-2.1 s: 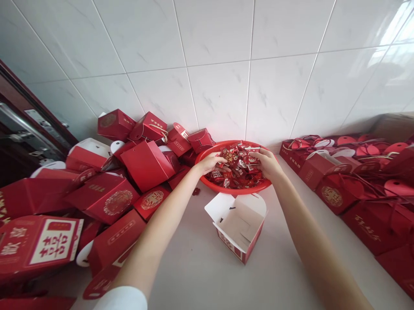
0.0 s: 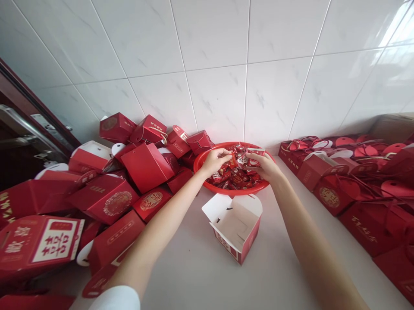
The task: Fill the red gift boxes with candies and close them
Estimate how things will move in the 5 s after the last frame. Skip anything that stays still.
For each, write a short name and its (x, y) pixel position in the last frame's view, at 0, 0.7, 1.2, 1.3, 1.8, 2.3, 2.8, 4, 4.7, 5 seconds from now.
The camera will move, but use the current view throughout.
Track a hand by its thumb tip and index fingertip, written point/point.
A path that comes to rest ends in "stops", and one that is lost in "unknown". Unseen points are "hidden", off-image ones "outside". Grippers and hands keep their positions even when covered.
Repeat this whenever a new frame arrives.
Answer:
red gift box with white double-happiness label: (235, 227) (235, 227) (235, 227) (235, 227) (235, 227) (235, 227) (235, 227) (236, 231) (235, 234) (238, 239)
handful of wrapped candies: (254, 155) (257, 154) (259, 153) (259, 154) (259, 153) (259, 155) (256, 170) (228, 199) (231, 217) (233, 226)
pale wrapped candy: hidden hidden hidden hidden hidden (219, 170) (227, 226) hidden hidden hidden
left hand: (232, 156)/(232, 157) (226, 181)/(232, 175) (213, 175)/(226, 176) (213, 174)/(227, 175) (210, 185)/(213, 183) (217, 171)/(220, 168) (218, 199)/(225, 205) (215, 231)/(220, 210) (217, 234)/(220, 210) (218, 237)/(226, 208)
right hand: (245, 153)/(245, 153) (247, 152)/(249, 151) (247, 151)/(249, 150) (248, 151)/(249, 150) (247, 151)/(249, 150) (247, 152)/(249, 151) (242, 175)/(242, 172) (224, 206)/(230, 205) (234, 225)/(231, 238) (226, 231)/(237, 239)

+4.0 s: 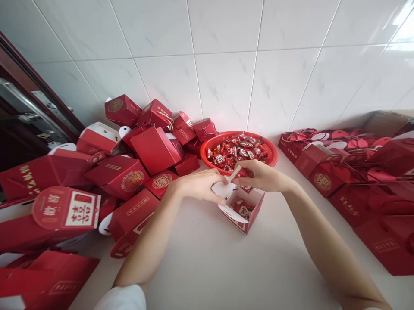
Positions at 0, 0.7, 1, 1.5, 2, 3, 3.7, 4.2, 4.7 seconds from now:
red gift box with white double-happiness label: (241, 207) (240, 209) (243, 213) (244, 210) (253, 211) (251, 214) (254, 206) (257, 201) (263, 198)
handful of wrapped candies: (238, 177) (241, 191) (242, 199) (245, 211) hidden hidden hidden hidden hidden
left hand: (225, 204)/(227, 189) (227, 206)/(226, 189) (228, 209)/(232, 188) (230, 210)/(230, 193) (250, 223)/(257, 200) (252, 212)/(244, 200) (256, 200)/(247, 196) (258, 196)/(249, 195) (258, 192)/(258, 186)
right hand: (234, 183)/(238, 183) (240, 200)/(238, 211) (233, 206)/(242, 212) (261, 200)/(260, 204) (260, 201)/(262, 179) (265, 200)/(256, 198) (261, 205)/(253, 189) (266, 195)/(260, 183) (259, 202)/(260, 183)

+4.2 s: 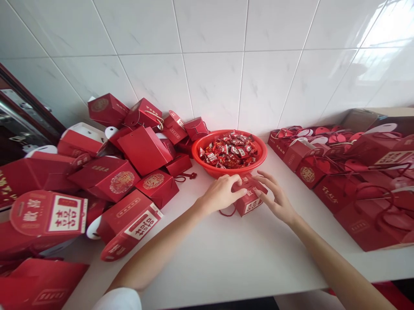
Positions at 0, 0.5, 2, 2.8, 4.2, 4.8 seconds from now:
red gift box with round gold emblem: (107, 178) (107, 178) (107, 178) (107, 178) (106, 179) (188, 176)
left hand: (248, 190)/(240, 190) (249, 186)/(248, 182) (253, 203)/(255, 188) (254, 205)/(257, 192) (126, 169)/(99, 152) (189, 197)/(178, 151)
right hand: (256, 189)/(250, 179) (249, 196)/(250, 178) unknown

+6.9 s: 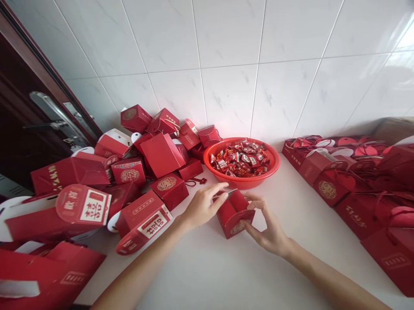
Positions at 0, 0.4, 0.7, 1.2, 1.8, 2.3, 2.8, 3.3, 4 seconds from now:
red gift box with round gold emblem: (235, 214) (228, 219) (229, 221) (228, 223) (228, 218) (234, 206) stops
left hand: (226, 194)/(230, 186) (216, 190)/(221, 192) (228, 201)/(222, 197) (211, 209)/(225, 202) (213, 223)/(223, 193) (217, 205)/(222, 182) (222, 170)/(223, 166) (241, 177)/(240, 158) (235, 164)/(236, 167)
right hand: (244, 219)/(246, 211) (242, 242)/(242, 244) (241, 231)/(242, 239) (237, 231)/(226, 226) (235, 229)/(244, 196) (241, 213)/(250, 186) (263, 163)/(262, 161) (247, 168)/(245, 155) (248, 151)/(251, 154)

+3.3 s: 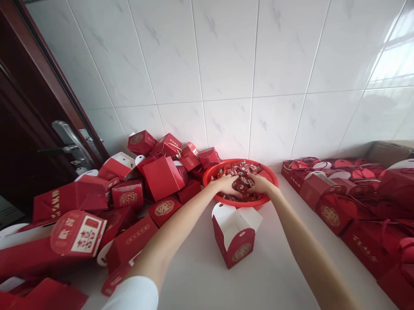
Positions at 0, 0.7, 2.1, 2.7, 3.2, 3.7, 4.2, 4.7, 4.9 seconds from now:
handful of wrapped candies: hidden (251, 175) (245, 177) (244, 177) (246, 173) (253, 173) (257, 170) (261, 168) (263, 166)
left hand: (241, 201)/(240, 180) (235, 187)/(236, 189) (238, 184)/(243, 183) (238, 178)/(240, 180) (239, 176)/(242, 170) (232, 181)/(236, 181) (238, 186)/(236, 180) (240, 187)/(240, 183) (244, 184)/(246, 177)
right hand: (247, 191)/(245, 177) (248, 174)/(250, 177) (247, 185)/(243, 181) (243, 179)/(246, 178) (244, 172)/(246, 174) (247, 173)/(248, 167) (251, 170)/(255, 168) (254, 167)/(262, 168) (256, 166)/(262, 167)

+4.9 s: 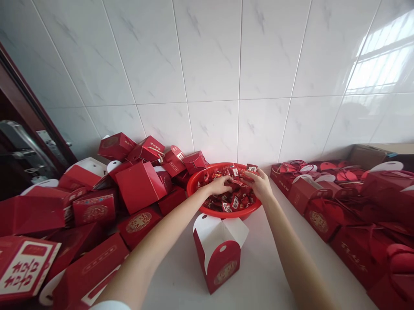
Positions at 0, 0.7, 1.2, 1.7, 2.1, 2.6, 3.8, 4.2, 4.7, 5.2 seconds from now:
handful of wrapped candies: (250, 171) (251, 171) (246, 174) (253, 171) (251, 171) (250, 171) (250, 171) (248, 172) (225, 194) (210, 246)
left hand: (232, 191)/(235, 183) (231, 173)/(230, 177) (232, 174)/(232, 175) (227, 176)/(231, 172) (225, 197)/(231, 194) (224, 193)/(227, 189) (231, 202)/(234, 200) (223, 187)/(233, 186) (203, 243)/(209, 226) unknown
right hand: (243, 171)/(250, 172) (244, 170)/(247, 171) (240, 173)/(242, 171) (243, 170)/(247, 171) (243, 170)/(247, 170) (243, 170)/(246, 170) (243, 170)/(246, 170) (242, 170)/(244, 169) (219, 209)/(222, 200) (206, 233)/(218, 232)

